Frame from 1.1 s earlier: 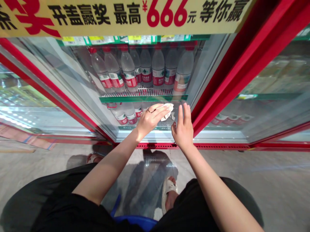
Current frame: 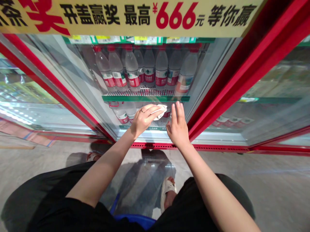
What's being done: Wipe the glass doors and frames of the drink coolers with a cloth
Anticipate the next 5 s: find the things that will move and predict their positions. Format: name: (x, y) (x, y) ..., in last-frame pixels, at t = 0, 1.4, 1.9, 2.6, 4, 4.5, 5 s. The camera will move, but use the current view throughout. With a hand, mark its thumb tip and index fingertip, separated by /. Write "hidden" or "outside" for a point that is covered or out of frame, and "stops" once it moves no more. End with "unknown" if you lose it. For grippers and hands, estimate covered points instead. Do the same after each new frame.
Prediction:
white cloth: (159, 111) (156, 111) (159, 107) (156, 110) (149, 110) (148, 111) (145, 111)
left hand: (157, 114)/(165, 111) (154, 112)/(161, 108) (156, 109)/(162, 105) (153, 111)/(160, 108) (145, 111)/(152, 109) (144, 112)/(151, 110) (141, 113)/(148, 111)
right hand: (171, 121)/(174, 106) (168, 121)/(169, 103) (170, 121)/(170, 103) (169, 120)/(171, 104) (165, 121)/(161, 104) stops

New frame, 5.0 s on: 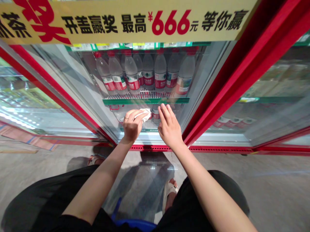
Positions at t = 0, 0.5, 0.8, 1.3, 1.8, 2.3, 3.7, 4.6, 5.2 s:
left hand: (141, 116)/(148, 113) (140, 115)/(147, 113) (143, 115)/(150, 114) (142, 116)/(149, 114) (141, 115)/(147, 113) (139, 113)/(146, 111) (141, 115)/(148, 114) (137, 114)/(145, 113) (136, 113)/(144, 112)
right hand: (163, 123)/(159, 106) (162, 123)/(157, 106) (162, 124)/(157, 107) (161, 124)/(156, 107) (160, 124)/(155, 107) (159, 124)/(153, 107) (158, 122)/(153, 105) (157, 121)/(152, 103) (156, 121)/(150, 104)

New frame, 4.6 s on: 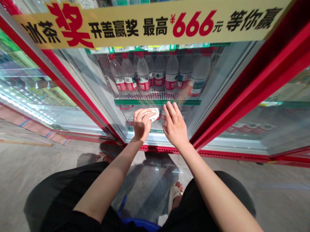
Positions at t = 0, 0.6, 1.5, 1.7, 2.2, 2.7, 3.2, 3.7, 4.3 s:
white cloth: (153, 114) (152, 113) (146, 113) (146, 110) (144, 107) (139, 109) (135, 113) (122, 113) (101, 108)
left hand: (148, 115)/(155, 114) (146, 113)/(154, 112) (140, 114)/(148, 112) (139, 111)/(148, 110) (137, 109)/(146, 107) (134, 111)/(141, 109) (129, 114)/(137, 111) (118, 115)/(125, 114) (97, 109)/(104, 106)
right hand: (167, 122)/(164, 104) (166, 122)/(163, 105) (163, 122)/(159, 106) (163, 122)/(159, 106) (164, 122)/(158, 105) (163, 123)/(158, 107) (156, 124)/(149, 109) (143, 126)/(131, 113) (136, 129)/(122, 119)

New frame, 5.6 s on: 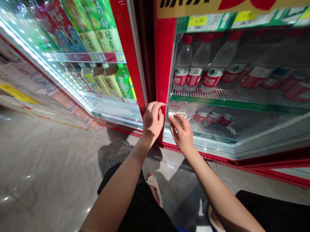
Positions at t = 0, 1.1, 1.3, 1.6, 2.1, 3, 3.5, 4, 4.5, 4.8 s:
white cloth: (177, 117) (179, 114) (179, 118) (179, 118) (189, 117) (191, 121) (193, 122) (204, 122) (208, 123) (198, 124)
left hand: (158, 110)/(165, 105) (163, 115)/(172, 111) (165, 116)/(174, 113) (166, 117)/(174, 113) (166, 115)/(176, 114) (168, 118)/(178, 115) (171, 120)/(181, 118) (173, 120)/(182, 118) (175, 122)/(185, 120) (176, 122)/(186, 120)
right hand: (172, 125)/(167, 116) (173, 127)/(169, 114) (176, 129)/(171, 116) (178, 129)/(173, 117) (189, 125)/(184, 117) (191, 125)/(186, 121) (195, 127)/(190, 123) (203, 127)/(200, 123) (209, 128)/(207, 123) (201, 129)/(197, 125)

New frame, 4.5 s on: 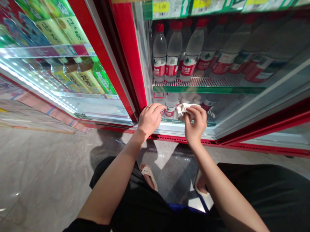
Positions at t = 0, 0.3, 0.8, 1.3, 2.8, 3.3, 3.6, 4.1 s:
white cloth: (185, 109) (177, 111) (177, 112) (181, 109) (188, 111) (192, 110) (200, 105) (203, 104)
left hand: (157, 112)/(166, 109) (158, 112)/(166, 109) (160, 112)/(169, 109) (162, 112)/(171, 109) (170, 113)/(182, 98) (168, 114)/(181, 100) (168, 115)/(181, 101) (169, 120)/(188, 107)
right hand: (187, 113)/(185, 109) (180, 115)/(176, 113) (180, 116)/(177, 113) (183, 114)/(180, 111) (192, 115)/(187, 111) (194, 114)/(189, 112) (202, 112)/(196, 107) (204, 113)/(197, 109)

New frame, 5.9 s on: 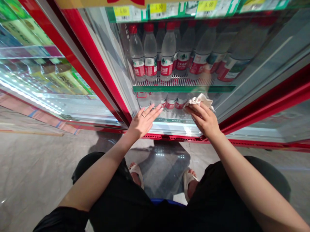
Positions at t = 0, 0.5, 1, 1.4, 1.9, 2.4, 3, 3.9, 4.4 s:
white cloth: (200, 102) (200, 103) (204, 101) (203, 101) (204, 101) (207, 101) (205, 103) (205, 102) (207, 104)
left hand: (151, 121)/(162, 109) (152, 121)/(164, 110) (154, 121)/(166, 110) (159, 120)/(174, 109) stops
right hand: (191, 114)/(184, 110) (194, 114)/(186, 109) (195, 111)/(189, 106) (197, 110)/(191, 105) (199, 112)/(192, 106) (200, 109)/(196, 103) (201, 109)/(197, 104) (200, 109)/(195, 104) (205, 108)/(200, 104)

